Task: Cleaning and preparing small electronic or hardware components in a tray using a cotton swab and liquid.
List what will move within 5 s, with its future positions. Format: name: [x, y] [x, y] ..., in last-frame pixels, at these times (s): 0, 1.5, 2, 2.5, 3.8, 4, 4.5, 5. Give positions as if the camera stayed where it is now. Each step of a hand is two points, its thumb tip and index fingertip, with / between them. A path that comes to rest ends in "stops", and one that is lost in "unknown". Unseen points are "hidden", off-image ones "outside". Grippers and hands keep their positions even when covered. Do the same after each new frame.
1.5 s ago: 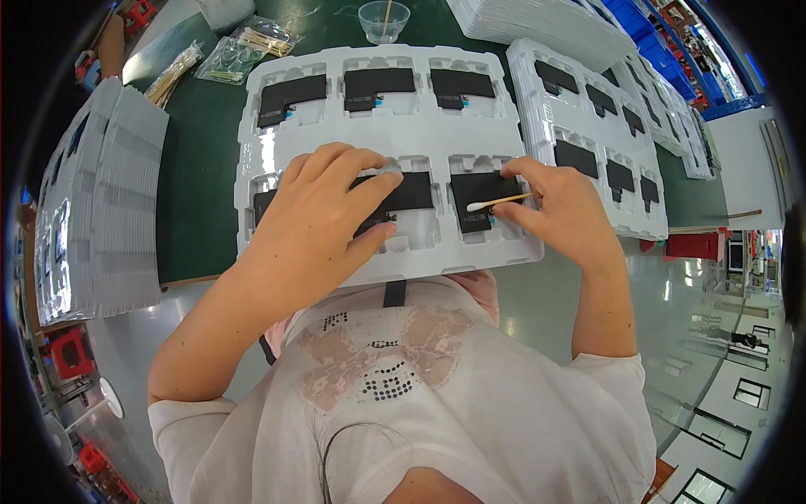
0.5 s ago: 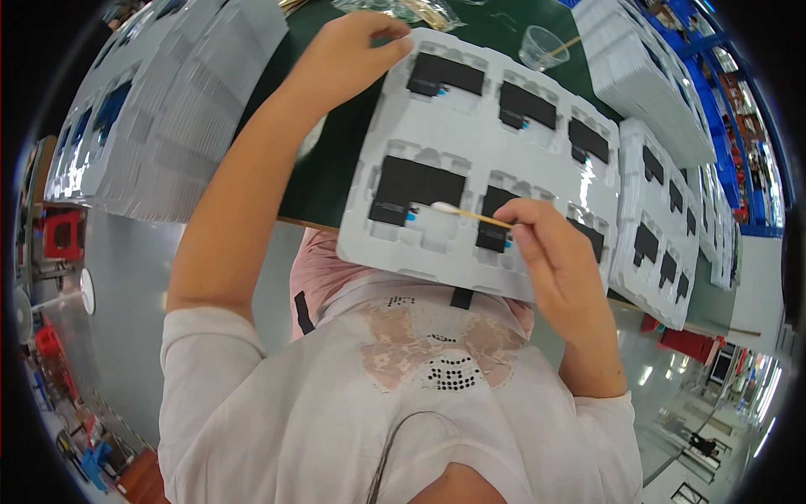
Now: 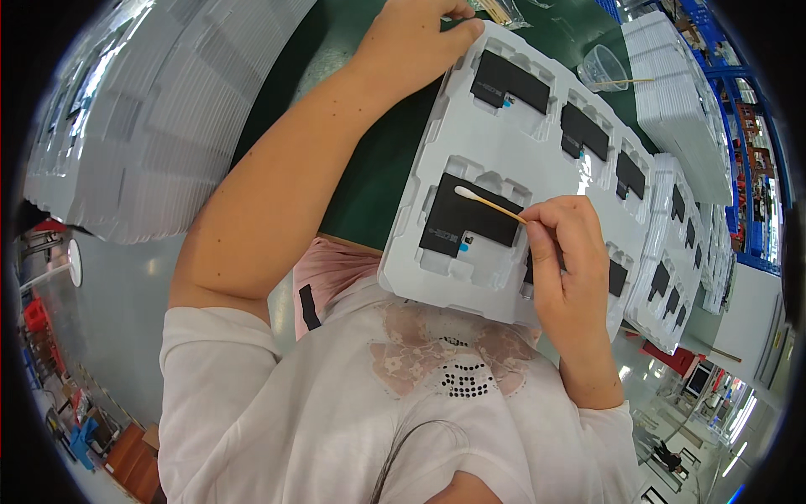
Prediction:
wooden cotton swab: [491, 205] [472, 221] [481, 207] [475, 220] [516, 205] [496, 217] [525, 207] [561, 237]
left hand: [473, 26]/[458, 19] [465, 32]/[451, 25] [469, 33]/[453, 26] [469, 34]/[454, 28] [467, 32]/[450, 25] [465, 31]/[447, 26] [448, 37]/[434, 30] [439, 29]/[429, 17]
right hand: [536, 229]/[530, 222] [520, 238]/[512, 229] [522, 232]/[516, 225] [521, 238]/[513, 231] [549, 233]/[540, 219] [540, 238]/[530, 222] [558, 235]/[549, 219] [587, 261]/[585, 248]

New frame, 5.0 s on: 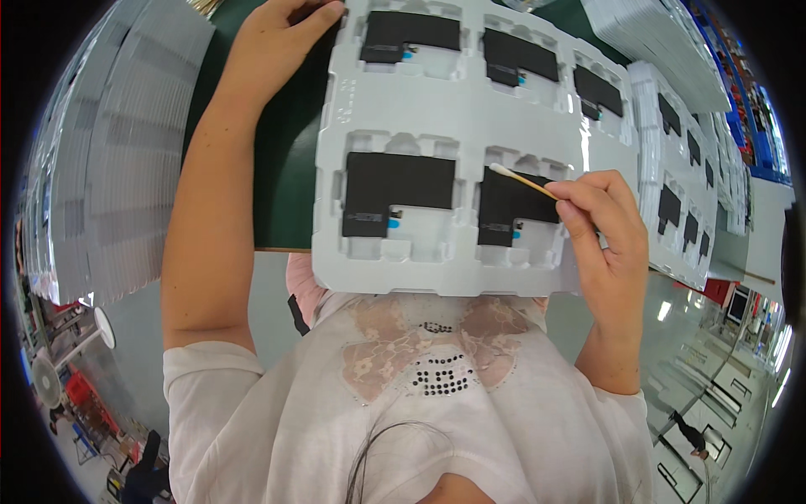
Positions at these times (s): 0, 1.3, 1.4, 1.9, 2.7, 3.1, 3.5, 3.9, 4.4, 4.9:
wooden cotton swab: [526, 183] [517, 201] [516, 205] [516, 209] [515, 204] [516, 204] [542, 172] [539, 190] [525, 194] [647, 176]
right hand: [566, 204]/[558, 189] [561, 223]/[548, 205] [561, 225]/[548, 207] [561, 223]/[550, 208] [560, 220]/[550, 207] [560, 221]/[550, 208] [577, 200]/[570, 183] [577, 210]/[569, 194] [567, 214]/[556, 197] [659, 211]/[657, 196]

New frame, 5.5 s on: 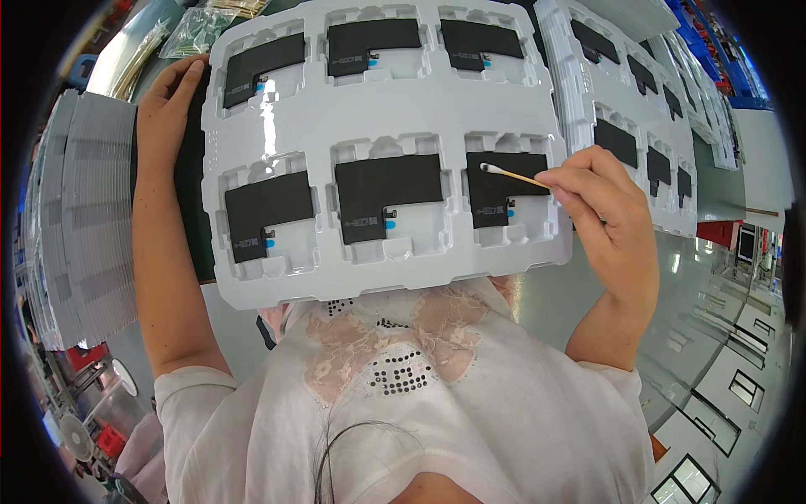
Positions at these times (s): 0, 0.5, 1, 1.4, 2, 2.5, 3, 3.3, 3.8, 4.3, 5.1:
wooden cotton swab: [518, 178] [509, 189] [505, 184] [507, 188] [506, 172] [506, 176] [506, 181] [506, 191] [535, 150] [537, 147] [535, 75]
right hand: [568, 192]/[549, 178] [562, 192]/[545, 182] [561, 193]/[541, 177] [564, 195]/[544, 182] [555, 184]/[542, 171] [562, 180]/[540, 167] [561, 190]/[540, 177] [562, 192]/[542, 179] [582, 169]/[566, 151] [583, 164]/[568, 152] [574, 98]/[559, 89]

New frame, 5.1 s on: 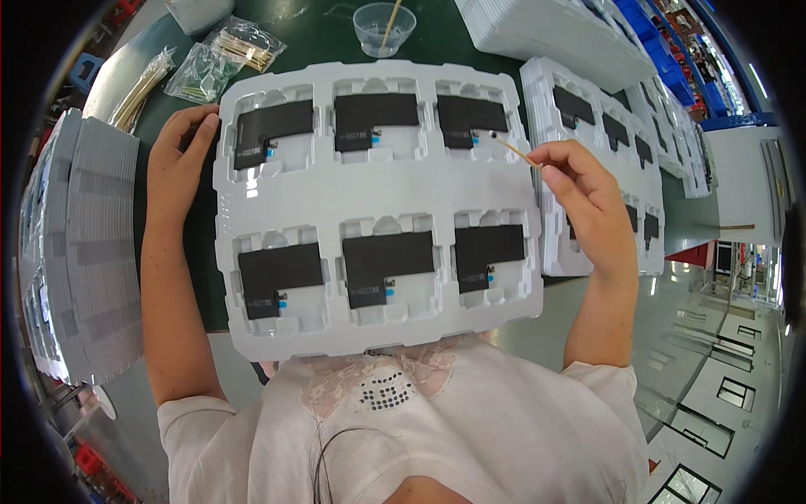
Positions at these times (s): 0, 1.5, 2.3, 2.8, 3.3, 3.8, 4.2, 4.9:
wooden cotton swab: [515, 151] [477, 87] [418, 31] [411, 28] [423, 32] [426, 27] [431, 30] [430, 16]
left hand: [210, 118]/[212, 110] [213, 129]/[212, 123] [228, 128]/[223, 118] [235, 128]/[227, 119] [235, 129]/[226, 120] [238, 129]/[227, 116] [239, 132]/[227, 118] [238, 136]/[229, 118]
right hand: [548, 172]/[535, 163] [505, 100]/[489, 109] [433, 12]/[438, 14] [429, 18]/[436, 23] [442, 14]/[465, 26] [441, 11]/[469, 27] [463, 15]/[467, 22] outside/[483, 24]

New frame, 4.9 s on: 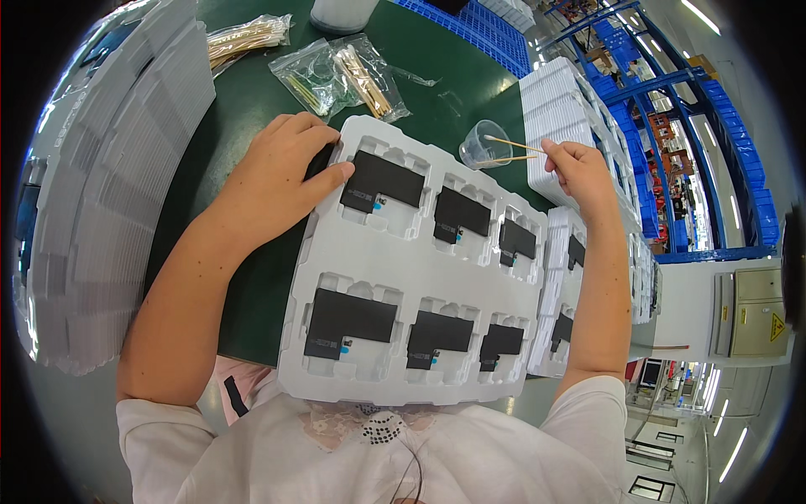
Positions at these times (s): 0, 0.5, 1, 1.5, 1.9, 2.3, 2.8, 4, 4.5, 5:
wooden cotton swab: [516, 145] [508, 154] [507, 151] [499, 153] [515, 147] [511, 154] [511, 154] [524, 147] [523, 146] [530, 144]
right hand: [544, 142]/[549, 170] [530, 140]/[543, 171] [529, 145]/[543, 170] [526, 140]/[540, 166] [550, 139]/[555, 166] [536, 142]/[544, 167] [539, 143]/[545, 165] [559, 145]/[559, 160] [556, 146]/[561, 161] [569, 144]/[568, 154]

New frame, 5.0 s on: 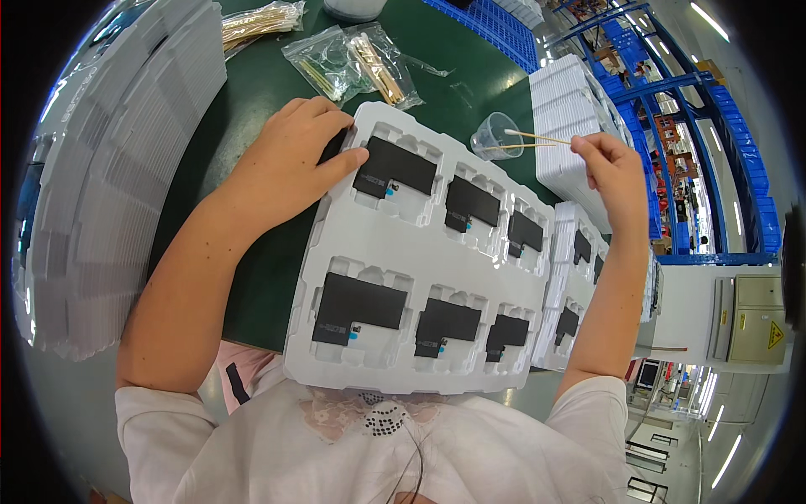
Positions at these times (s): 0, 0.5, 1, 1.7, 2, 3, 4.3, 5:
wooden cotton swab: [539, 137] [562, 149] [517, 166] [514, 167] [447, 174] [403, 165] [398, 174] [553, 228]
right hand: [577, 139]/[576, 149] [600, 165]/[595, 171] [543, 192]/[541, 196] [562, 187]/[558, 189] [492, 199]/[488, 193] [454, 198]/[440, 179] [451, 200]/[438, 185] [562, 273]/[557, 256]

